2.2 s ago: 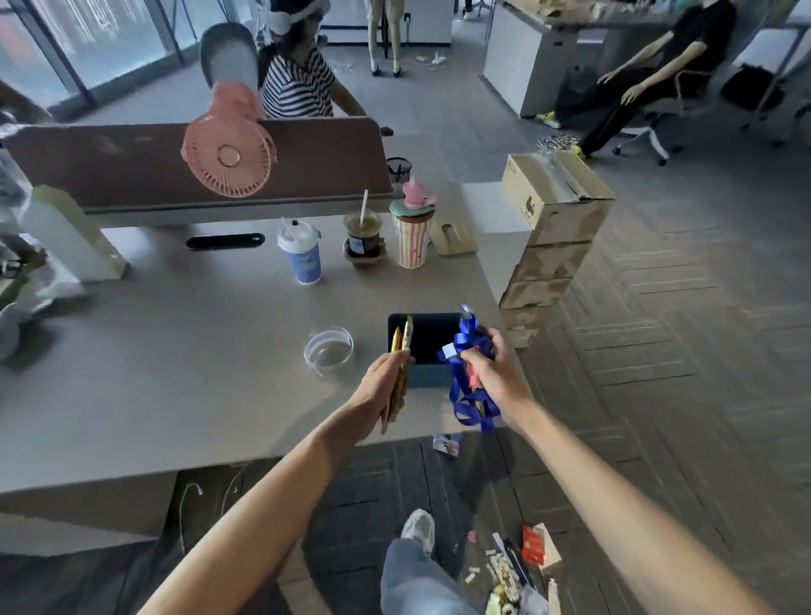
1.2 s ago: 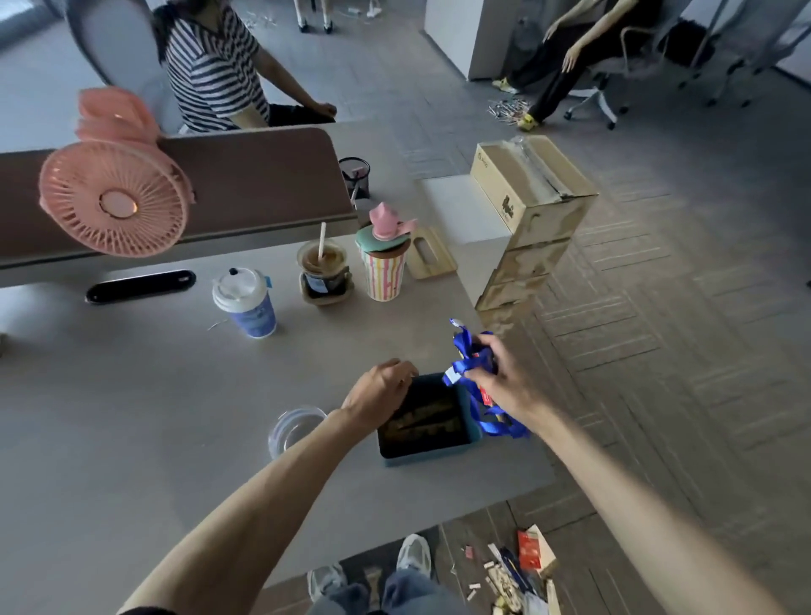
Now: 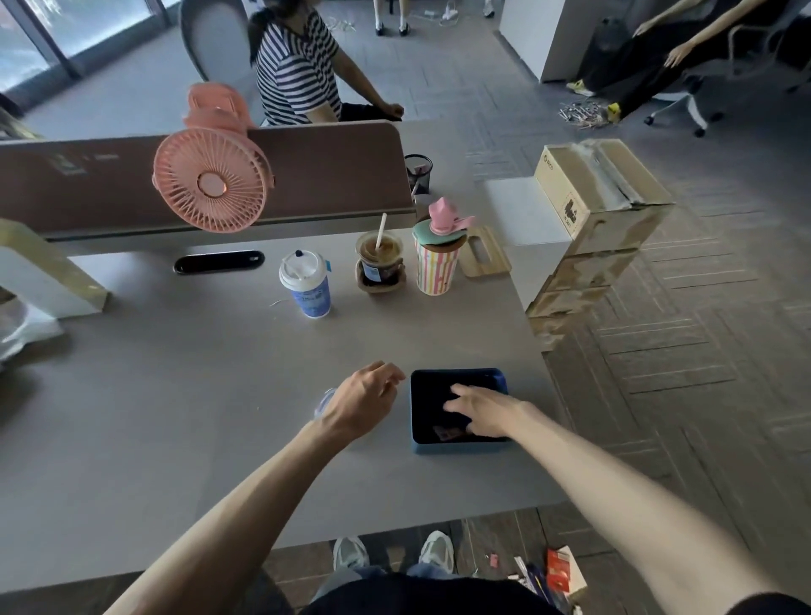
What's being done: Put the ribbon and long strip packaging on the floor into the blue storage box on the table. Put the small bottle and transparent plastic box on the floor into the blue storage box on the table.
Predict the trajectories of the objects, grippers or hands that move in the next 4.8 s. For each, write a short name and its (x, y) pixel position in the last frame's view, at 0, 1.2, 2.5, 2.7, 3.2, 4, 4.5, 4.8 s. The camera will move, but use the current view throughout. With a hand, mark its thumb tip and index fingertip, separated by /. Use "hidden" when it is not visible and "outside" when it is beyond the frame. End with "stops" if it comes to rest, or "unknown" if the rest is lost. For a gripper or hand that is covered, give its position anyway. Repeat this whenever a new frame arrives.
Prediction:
blue ribbon lanyard bundle: (456, 416) (476, 411) stops
left hand: (389, 382)/(401, 376) (438, 477)/(427, 419) outside outside outside outside (533, 611)/(519, 609) (535, 604)/(516, 602)
right hand: (472, 420)/(447, 407) (496, 470)/(494, 422) outside outside outside outside outside outside/(574, 613)

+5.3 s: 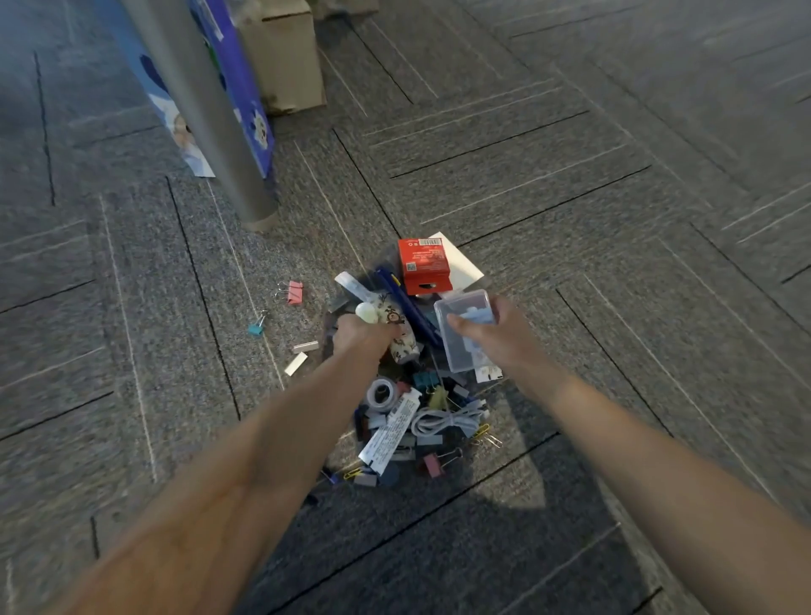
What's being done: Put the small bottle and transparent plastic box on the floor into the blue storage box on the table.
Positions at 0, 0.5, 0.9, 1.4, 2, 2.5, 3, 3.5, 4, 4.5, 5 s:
small pale green bottle: (365, 323) (329, 335) hidden hidden hidden hidden hidden hidden hidden hidden hidden
floral patterned tube: (395, 330) (361, 317) (143, 207) hidden hidden hidden hidden hidden hidden hidden hidden
transparent plastic box: (466, 331) (443, 328) (424, 138) hidden hidden hidden hidden hidden hidden hidden hidden
left hand: (402, 326)/(363, 328) (365, 321)/(364, 321) (87, 117)/(148, 223) unknown
right hand: (447, 315)/(462, 303) (429, 313)/(430, 309) (314, 2)/(339, 109) unknown

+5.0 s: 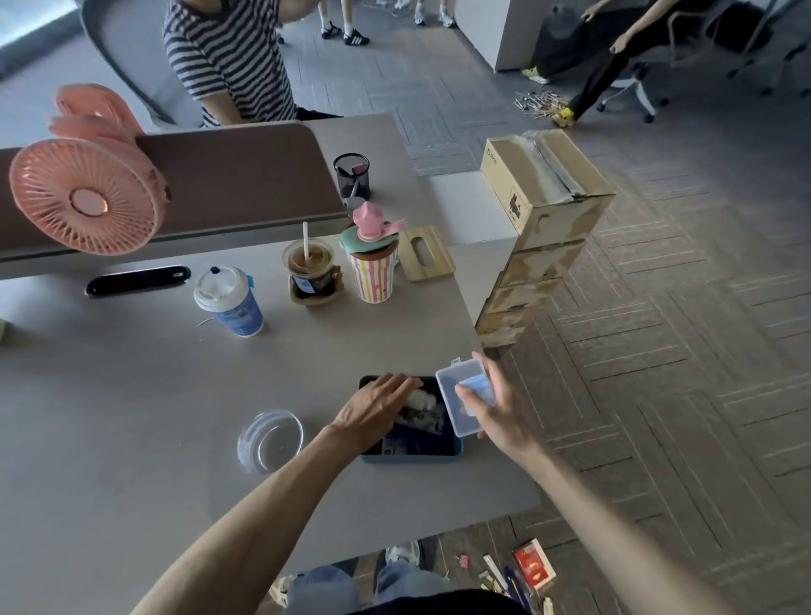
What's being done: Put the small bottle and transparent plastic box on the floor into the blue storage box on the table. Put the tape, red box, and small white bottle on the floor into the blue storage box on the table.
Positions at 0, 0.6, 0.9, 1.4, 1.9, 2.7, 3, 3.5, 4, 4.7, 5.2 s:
transparent plastic box: (465, 396) (424, 421) (419, 429) stops
small white tube with cap: outside outside outside outside outside outside outside outside (548, 608) (540, 602) (540, 613)
left hand: (387, 407)/(414, 384) (358, 420)/(363, 401) (355, 439)/(364, 415) (344, 433)/(347, 416) (341, 583)/(340, 522) outside outside outside outside outside outside
right hand: (458, 385)/(471, 354) (423, 422)/(422, 395) (436, 423)/(420, 402) (424, 414)/(416, 399) (429, 565)/(431, 508) outside outside outside outside/(557, 611) (535, 611)/(537, 606) outside

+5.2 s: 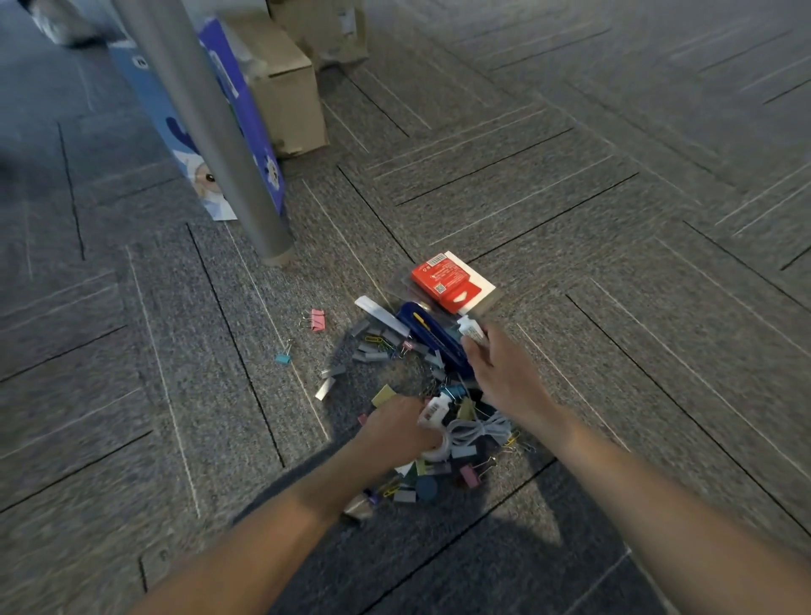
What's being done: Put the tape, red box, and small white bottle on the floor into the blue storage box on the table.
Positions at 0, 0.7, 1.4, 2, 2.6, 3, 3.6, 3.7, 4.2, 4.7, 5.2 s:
tape roll: (404, 343) (399, 294) (366, 330) (330, 322) hidden hidden hidden hidden hidden hidden hidden
white tube with printed text: (426, 422) (384, 299) (369, 318) (317, 336) hidden hidden hidden hidden hidden hidden hidden
small white tube with cap: (473, 332) (453, 260) (472, 289) (466, 304) hidden hidden hidden hidden hidden hidden hidden
red box: (445, 281) (438, 282) (457, 309) (427, 315) hidden hidden hidden hidden hidden hidden hidden
thin white strip packet: (381, 316) (382, 322) (384, 330) (343, 316) hidden hidden hidden hidden hidden hidden hidden
left hand: (433, 430)/(420, 427) (395, 297)/(384, 296) (360, 326)/(362, 320) (343, 330)/(347, 339) unknown
right hand: (462, 338)/(467, 335) (433, 270)/(459, 258) (445, 316)/(481, 284) (424, 298)/(430, 297) unknown

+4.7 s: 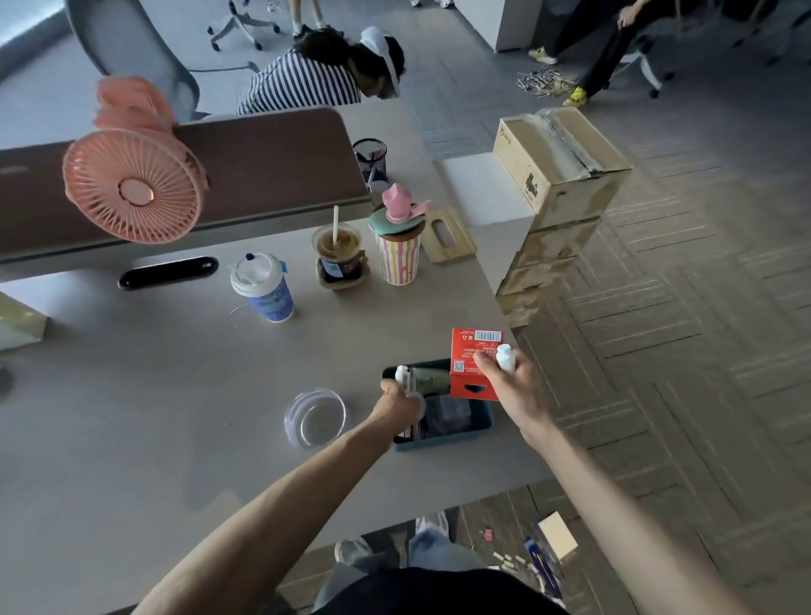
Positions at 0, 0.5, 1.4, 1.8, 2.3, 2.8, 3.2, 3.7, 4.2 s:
tape roll: (414, 404) (420, 402) (429, 396) (433, 408) (439, 423) (418, 409) (401, 399) stops
white tube with printed text: (403, 399) (418, 392) (439, 383) (434, 388) (452, 408) (443, 379) (423, 373) (424, 369) (402, 373)
small white tube with cap: (506, 359) (500, 348) (505, 361) (507, 360) (523, 362) (509, 360) (456, 397) (454, 397) (431, 388)
red box: (475, 364) (472, 354) (475, 368) (478, 367) (493, 367) (478, 368) (439, 407) stops
thin white strip packet: (414, 406) (443, 420) (443, 420) (443, 420) hidden hidden hidden hidden hidden
left hand: (412, 399)/(394, 384) (414, 392)/(412, 387) (422, 395)/(427, 386) (418, 391)/(428, 380) (434, 411)/(445, 387) (408, 388)/(423, 378) (399, 391)/(401, 363) (410, 388)/(408, 366) (380, 363)/(388, 355)
right hand: (480, 355)/(484, 365) (473, 342)/(480, 351) (476, 358)/(485, 364) (482, 357)/(486, 359) (495, 358)/(501, 365) (482, 361)/(490, 366) (451, 405)/(432, 369) (456, 406)/(443, 382) (422, 400)/(429, 375)

